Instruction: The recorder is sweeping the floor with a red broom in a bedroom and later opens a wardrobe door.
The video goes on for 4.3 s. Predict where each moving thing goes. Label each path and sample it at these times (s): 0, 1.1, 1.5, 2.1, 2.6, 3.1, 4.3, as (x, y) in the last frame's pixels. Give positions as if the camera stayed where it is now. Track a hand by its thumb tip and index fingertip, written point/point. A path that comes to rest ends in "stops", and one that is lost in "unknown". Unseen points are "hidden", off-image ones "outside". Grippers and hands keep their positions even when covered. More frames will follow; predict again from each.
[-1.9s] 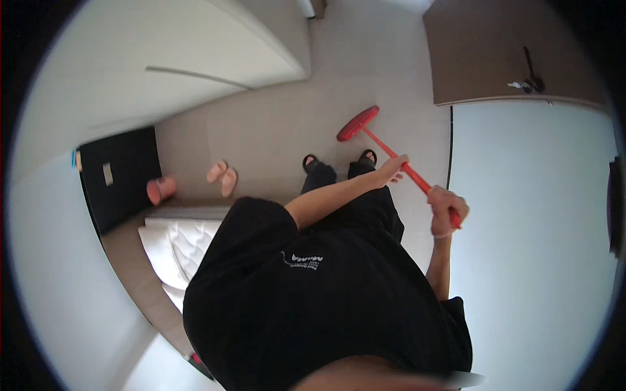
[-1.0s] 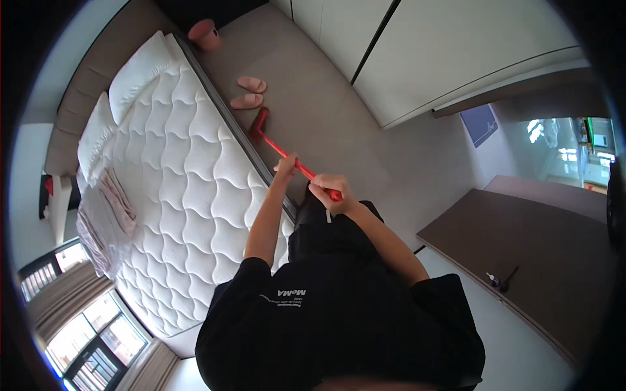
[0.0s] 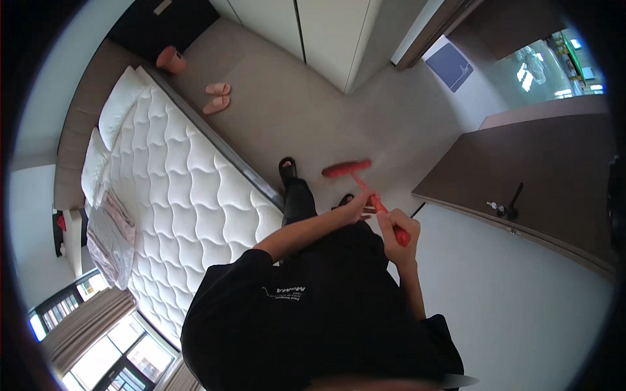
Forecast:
red broom: (364, 188) (347, 164) (402, 293) (419, 282) (452, 209) (456, 186) (475, 165)
brown door with black handle: (518, 176) (518, 176) (518, 176) (543, 177) (520, 58) (497, 54) (489, 88)
left hand: (375, 194)/(375, 202) (345, 175)/(341, 193) (384, 233)/(381, 225) (491, 185)/(503, 184) (434, 94)/(447, 86) (466, 50)/(475, 44) (408, 170)/(404, 167)
right hand: (383, 213)/(388, 228) (340, 187)/(337, 204) (398, 292)/(383, 299) (421, 308)/(408, 306) (467, 211)/(456, 219) (461, 186)/(455, 198) (463, 172)/(459, 177)

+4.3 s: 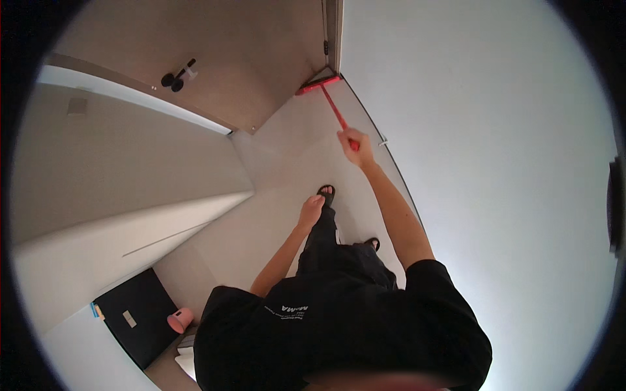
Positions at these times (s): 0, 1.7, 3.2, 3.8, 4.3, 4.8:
red broom: (334, 108) (288, 123) (220, 164) (310, 299) (301, 305) (210, 199)
left hand: (323, 196)/(320, 194) (315, 145)/(312, 134) (256, 180)/(252, 161) (354, 299)/(353, 293) (317, 278)/(319, 274) (234, 208)/(233, 201)
right hand: (339, 132)/(345, 140) (299, 155)/(307, 163) (224, 205)/(228, 206) (356, 349)/(357, 352) (308, 369)/(313, 367) (201, 256)/(212, 262)

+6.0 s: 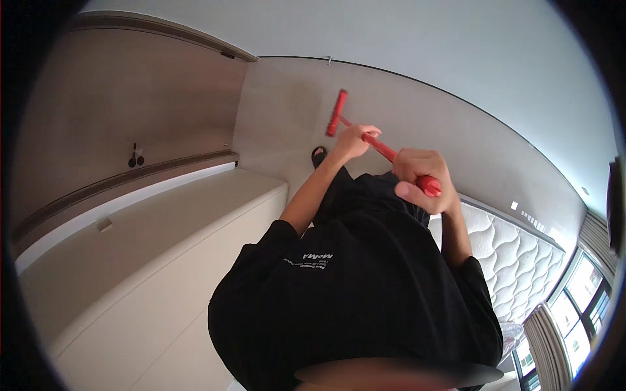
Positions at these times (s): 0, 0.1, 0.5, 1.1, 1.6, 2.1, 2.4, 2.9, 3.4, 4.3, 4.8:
red broom: (368, 138) (337, 121) (256, 93) (329, 129) (347, 254) (417, 122) (419, 137) (340, 240) (267, 166) (244, 107) (363, 194)
left hand: (375, 135)/(377, 132) (349, 121)/(351, 118) (273, 96)/(273, 93) (349, 151)/(351, 149) (356, 247)/(355, 239) (409, 151)/(413, 146) (406, 162)/(413, 158) (337, 259)/(344, 255) (311, 203)/(312, 193) (299, 217)/(294, 213) (377, 188)/(379, 179)
right hand: (395, 187)/(416, 184) (359, 162)/(380, 164) (244, 112)/(255, 114) (307, 200)/(308, 209) (324, 299)/(320, 308) (388, 162)/(384, 169) (394, 174)/(387, 181) (327, 294)/(320, 300) (257, 256)/(269, 263) (255, 116)/(266, 119) (348, 201)/(365, 212)

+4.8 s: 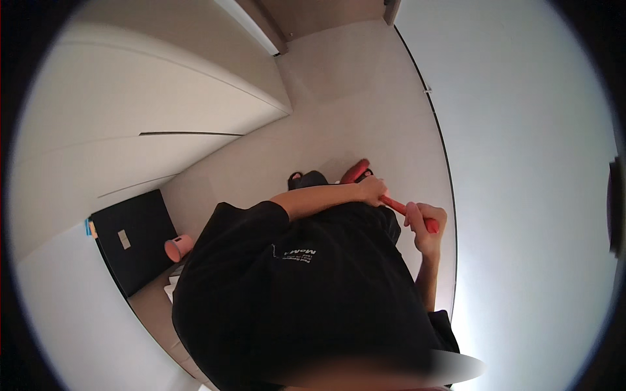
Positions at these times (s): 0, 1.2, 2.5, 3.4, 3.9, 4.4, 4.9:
red broom: (385, 199) (280, 124) (207, 178) (193, 195) (201, 168) (202, 152) (206, 147)
brown door with black handle: (323, 14) (323, 14) (323, 14) outside outside outside outside
left hand: (379, 201)/(386, 197) (245, 237)/(244, 236) (206, 175)/(210, 182) (193, 175)/(200, 176) (195, 163)/(203, 165) (200, 154)/(207, 161) (211, 142)/(214, 149)
right hand: (412, 206)/(409, 224) (298, 137)/(300, 147) outside outside outside outside (357, 20)/(356, 8)

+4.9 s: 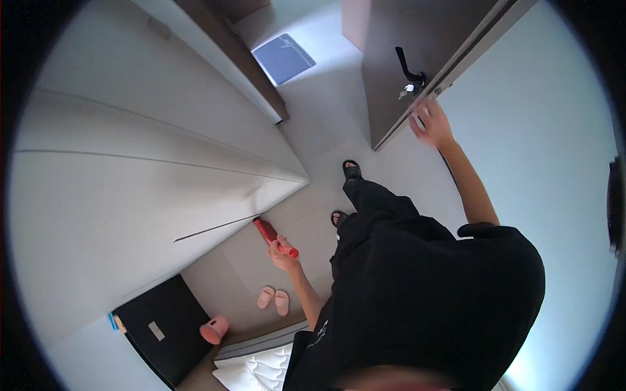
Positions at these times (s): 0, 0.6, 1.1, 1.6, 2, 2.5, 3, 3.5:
red broom: (276, 241) (294, 231) (316, 212) (347, 192) (374, 152) (365, 167) (361, 171) (354, 188)
brown door with black handle: (416, 49) (455, 41) (450, 48) stops
left hand: (282, 236)/(284, 241) (310, 221)/(308, 228) (336, 199)/(330, 207) (361, 178)/(357, 183) (377, 147)/(368, 143) (521, 295)/(525, 286) (472, 328)/(471, 333) (321, 245)/(319, 232)
right hand: (416, 110)/(417, 100) (454, 73)/(465, 74) (462, 82)/(470, 81) (453, 81)/(462, 72) (380, 143)/(375, 138) (366, 157)/(363, 155) (363, 158)/(361, 155) (358, 154)/(355, 154)

